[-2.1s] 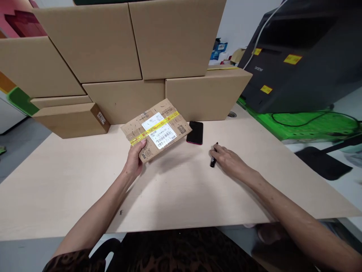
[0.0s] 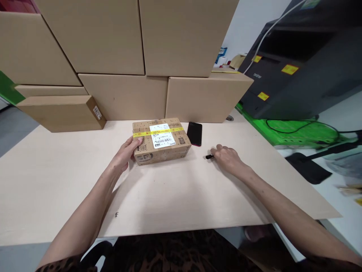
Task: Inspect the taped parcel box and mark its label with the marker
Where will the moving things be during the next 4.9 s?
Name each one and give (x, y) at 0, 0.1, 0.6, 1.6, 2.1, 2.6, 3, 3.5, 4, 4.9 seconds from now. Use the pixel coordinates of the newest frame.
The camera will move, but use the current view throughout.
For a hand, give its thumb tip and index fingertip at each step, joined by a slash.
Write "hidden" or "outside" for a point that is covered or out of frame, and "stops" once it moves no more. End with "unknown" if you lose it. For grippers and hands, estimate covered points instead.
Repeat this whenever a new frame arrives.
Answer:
black marker pen: (212, 156) (211, 156) (193, 122) stops
smartphone with red case: (195, 134) (195, 134) (194, 132) (204, 143) (189, 151) (187, 144) (186, 144) (184, 143) (184, 144) (212, 143)
left hand: (144, 137)/(145, 138) (145, 137)/(146, 138) (145, 137)/(146, 135) (143, 141)/(129, 126) (187, 165)/(182, 155) (188, 159)/(183, 146) (186, 159)/(182, 145) (185, 158)/(182, 145) (185, 159)/(181, 145) (176, 156)/(169, 140)
right hand: (220, 155)/(214, 157) (220, 155)/(214, 157) (183, 135)/(199, 127) (203, 143)/(209, 133) (189, 148)/(191, 140) (187, 146)/(191, 138) (186, 146)/(189, 138) (183, 146)/(188, 136) (190, 145)/(189, 135) (220, 140)/(220, 143)

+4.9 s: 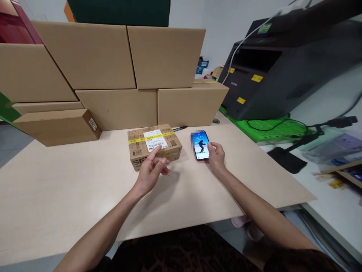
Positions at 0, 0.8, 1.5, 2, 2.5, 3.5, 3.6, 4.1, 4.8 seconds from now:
cardboard parcel with yellow tape: (154, 145) (154, 145) (154, 145) (154, 145) (156, 145) (158, 145) (160, 152) (160, 152) (163, 158)
left hand: (168, 158)/(162, 145) (167, 158)/(161, 145) (164, 154)/(157, 141) (149, 146)/(143, 134) (137, 136)/(138, 139) (124, 154)/(122, 133) (129, 162)/(127, 133) (112, 141)/(129, 132) (137, 160)/(130, 135)
right hand: (208, 142)/(209, 144) (207, 144)/(210, 144) (197, 153)/(206, 143) (197, 152)/(206, 143) (177, 133)/(169, 133) (193, 139)/(181, 133) (192, 137)/(177, 136) (193, 147)/(179, 140) (192, 140)/(183, 132)

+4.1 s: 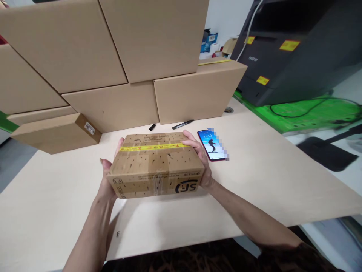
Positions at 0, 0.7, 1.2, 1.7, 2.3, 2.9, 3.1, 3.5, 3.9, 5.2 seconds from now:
cardboard parcel with yellow tape: (157, 164) (162, 170) (159, 164) (162, 166) (165, 155) (166, 155) (161, 155) (157, 163) (168, 161) (176, 168)
left hand: (98, 156)/(123, 137) (132, 173)/(125, 141) (127, 158)/(129, 141) (136, 182)/(114, 149) (127, 157)/(139, 144) (138, 167)/(133, 144) (120, 160)/(137, 146) (120, 155)/(129, 147) (129, 177)/(128, 153) (161, 204)/(154, 182)
right hand: (199, 153)/(181, 145) (197, 144)/(187, 132) (181, 195)/(192, 148) (201, 138)/(173, 138) (196, 147)/(196, 123) (193, 146)/(188, 130) (182, 170)/(196, 128) (175, 188)/(191, 142) (207, 134)/(184, 137) unknown

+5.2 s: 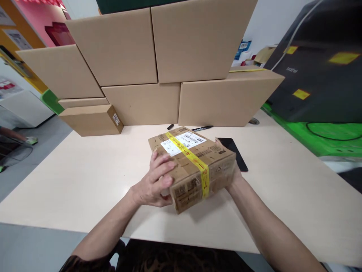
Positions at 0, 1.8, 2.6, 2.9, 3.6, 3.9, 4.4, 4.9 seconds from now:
cardboard parcel with yellow tape: (193, 166) (184, 160) (178, 137) (184, 141) (168, 148) (170, 149) (175, 140) (185, 140)
left hand: (173, 197)/(169, 175) (133, 156)/(166, 151) (154, 157)/(154, 137) (162, 164)/(159, 139) (135, 149)/(137, 131) (161, 168)/(160, 133) (187, 163)/(182, 123) (176, 143)/(155, 120)

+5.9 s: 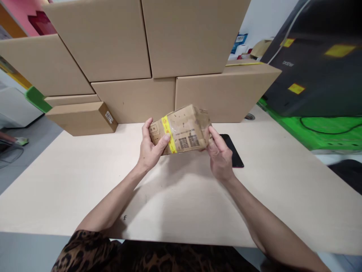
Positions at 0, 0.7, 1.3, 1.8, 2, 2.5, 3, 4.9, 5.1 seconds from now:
cardboard parcel with yellow tape: (180, 131) (188, 131) (198, 131) (186, 134) (184, 135) (168, 147) (167, 143) (177, 145) (176, 143)
left hand: (169, 137)/(153, 118) (183, 159)/(162, 117) (168, 140)/(165, 119) (151, 125)/(148, 111) (152, 127)/(152, 112) (192, 176)/(195, 132) (182, 162)/(184, 132) (153, 125)/(152, 129) (154, 126)/(148, 119)

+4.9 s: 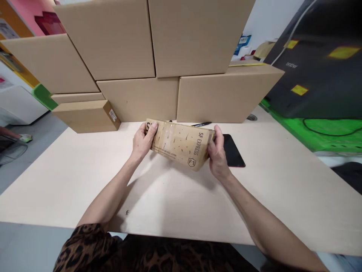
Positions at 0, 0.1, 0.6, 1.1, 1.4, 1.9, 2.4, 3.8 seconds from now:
cardboard parcel with yellow tape: (179, 144) (178, 141) (184, 134) (181, 143) (186, 143) (194, 133) (192, 144) (206, 148)
left hand: (156, 123)/(155, 128) (157, 124)/(150, 117) (161, 141)/(151, 106) (164, 130)/(153, 116) (167, 134)/(157, 113) (172, 149)/(167, 114) (158, 121)/(163, 117) (199, 175)/(173, 117)
right hand: (207, 144)/(213, 125) (206, 144)/(211, 126) (213, 132)/(202, 131) (209, 146)/(208, 124) (208, 138)/(205, 129) (219, 130)/(206, 134) (232, 139)/(223, 121) (187, 185)/(191, 153)

